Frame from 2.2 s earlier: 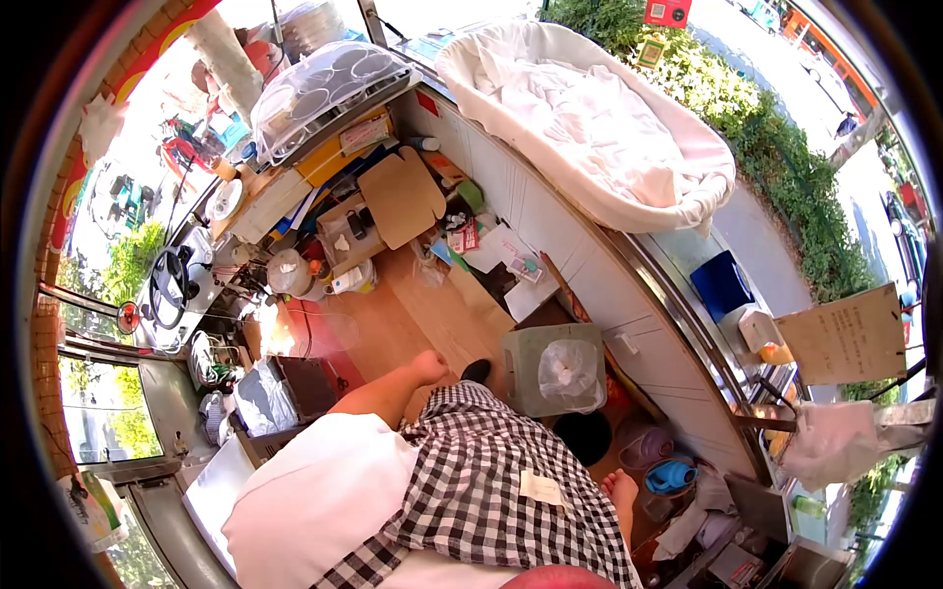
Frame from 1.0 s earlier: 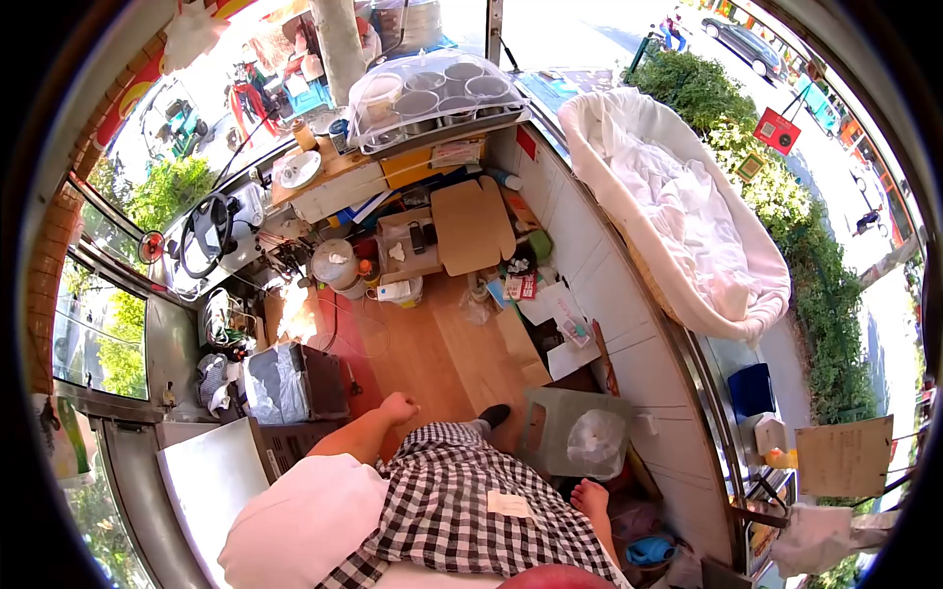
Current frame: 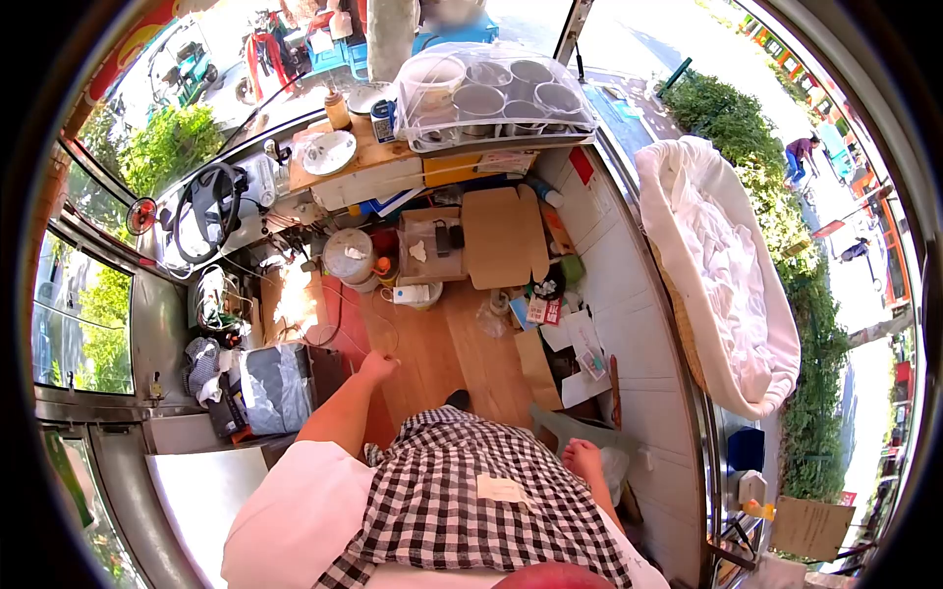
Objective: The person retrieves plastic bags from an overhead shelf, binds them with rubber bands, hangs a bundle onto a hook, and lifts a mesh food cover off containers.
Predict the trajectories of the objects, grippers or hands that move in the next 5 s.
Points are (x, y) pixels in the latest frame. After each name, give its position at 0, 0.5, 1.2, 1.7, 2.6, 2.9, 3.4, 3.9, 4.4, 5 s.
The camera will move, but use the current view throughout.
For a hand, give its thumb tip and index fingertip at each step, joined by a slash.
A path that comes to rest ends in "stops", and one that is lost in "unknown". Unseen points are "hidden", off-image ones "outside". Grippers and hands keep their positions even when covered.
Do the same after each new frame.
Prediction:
left hand: (399, 363)/(395, 363) (407, 393)/(404, 397) (432, 361)/(428, 364) (442, 295)/(439, 299) (425, 197)/(422, 198) (425, 174)/(423, 175) (409, 151)/(405, 160) (397, 133)/(396, 134) (397, 138)/(398, 134) (397, 142)/(399, 137)
right hand: (572, 441)/(568, 442) (584, 413)/(582, 418) (609, 376)/(607, 380) (609, 366)/(610, 369) (568, 314)/(565, 317) (564, 330)/(561, 333) (568, 315)/(566, 317) (564, 303)/(562, 305) (559, 307)/(557, 306) (556, 305)/(553, 306)

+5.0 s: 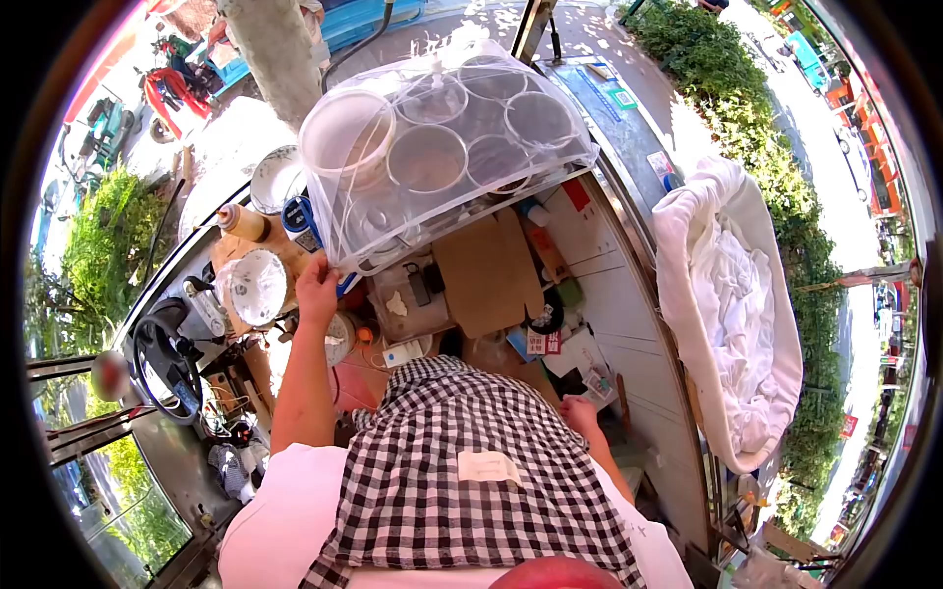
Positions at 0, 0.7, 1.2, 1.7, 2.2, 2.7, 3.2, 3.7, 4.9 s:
left hand: (335, 271)/(335, 263) (337, 274)/(336, 265) (348, 218)/(333, 202) (336, 170)/(334, 166) (347, 206)/(347, 202) (347, 216)/(347, 213) (350, 217)/(347, 210) (339, 237)/(336, 229) (423, 402)/(418, 402)
right hand: (565, 396)/(562, 396) (562, 400)/(561, 400) (563, 401)/(561, 402) (563, 420)/(562, 418) (566, 400)/(564, 401) (564, 403)/(561, 400) (562, 404)/(560, 403) (564, 404)/(564, 406) (593, 425)/(593, 430)

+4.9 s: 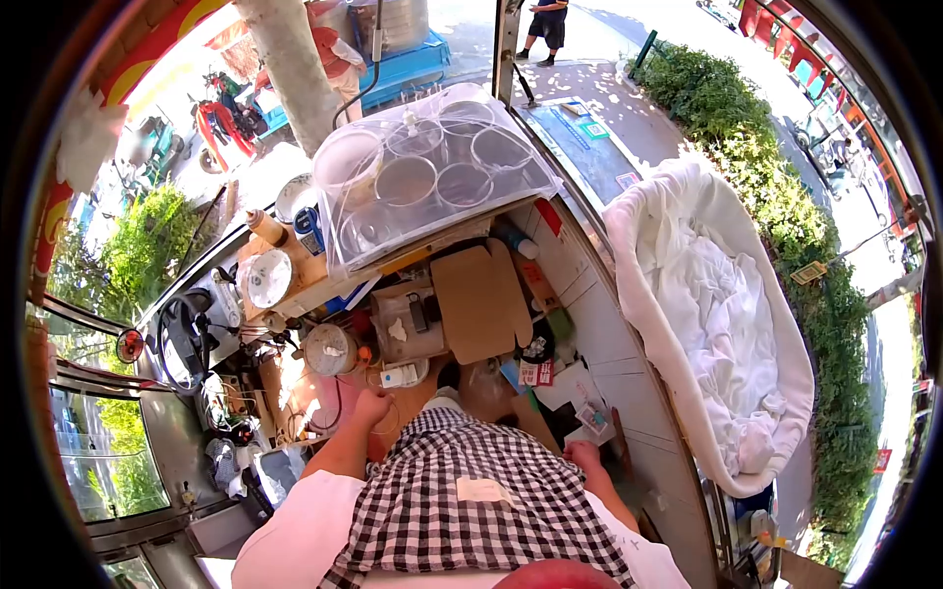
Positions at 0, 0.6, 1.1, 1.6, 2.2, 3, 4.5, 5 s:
left hand: (392, 396)/(389, 397) (402, 389)/(400, 392) (396, 401)/(395, 404) (368, 340)/(369, 346) (356, 362)/(358, 366) (355, 346)/(357, 351) (373, 350)/(373, 351) (401, 367)/(399, 372)
right hand: (566, 441)/(565, 447) (567, 459)/(568, 463) (572, 419)/(569, 422) (523, 201)/(522, 204) (444, 71)/(449, 71) (452, 80)/(456, 83) (529, 357)/(536, 355) (579, 439)/(577, 442)

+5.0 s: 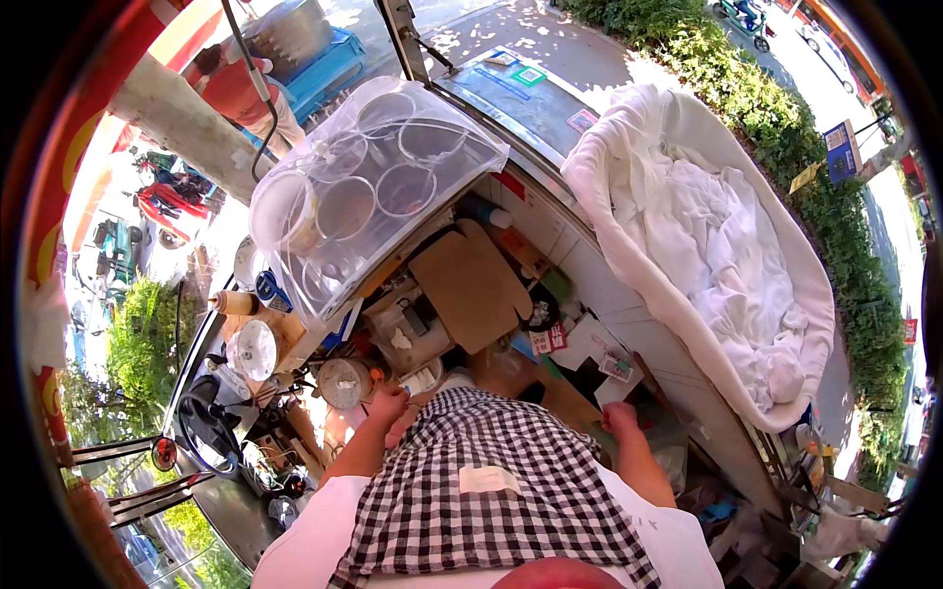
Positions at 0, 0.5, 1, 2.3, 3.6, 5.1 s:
white mesh food cover: (368, 188) (368, 188) (368, 188) (350, 144) (445, 101) (651, 314)
left hand: (408, 393)/(408, 397) (419, 382)/(418, 382) (297, 239)/(294, 235) (265, 122)/(262, 117) (297, 98)/(289, 83) (685, 297)/(694, 285)
right hand: (603, 406)/(602, 410) (611, 414)/(608, 417) (606, 412)/(603, 417) (537, 415)/(533, 417) (568, 429)/(565, 435) (588, 489)/(585, 488)

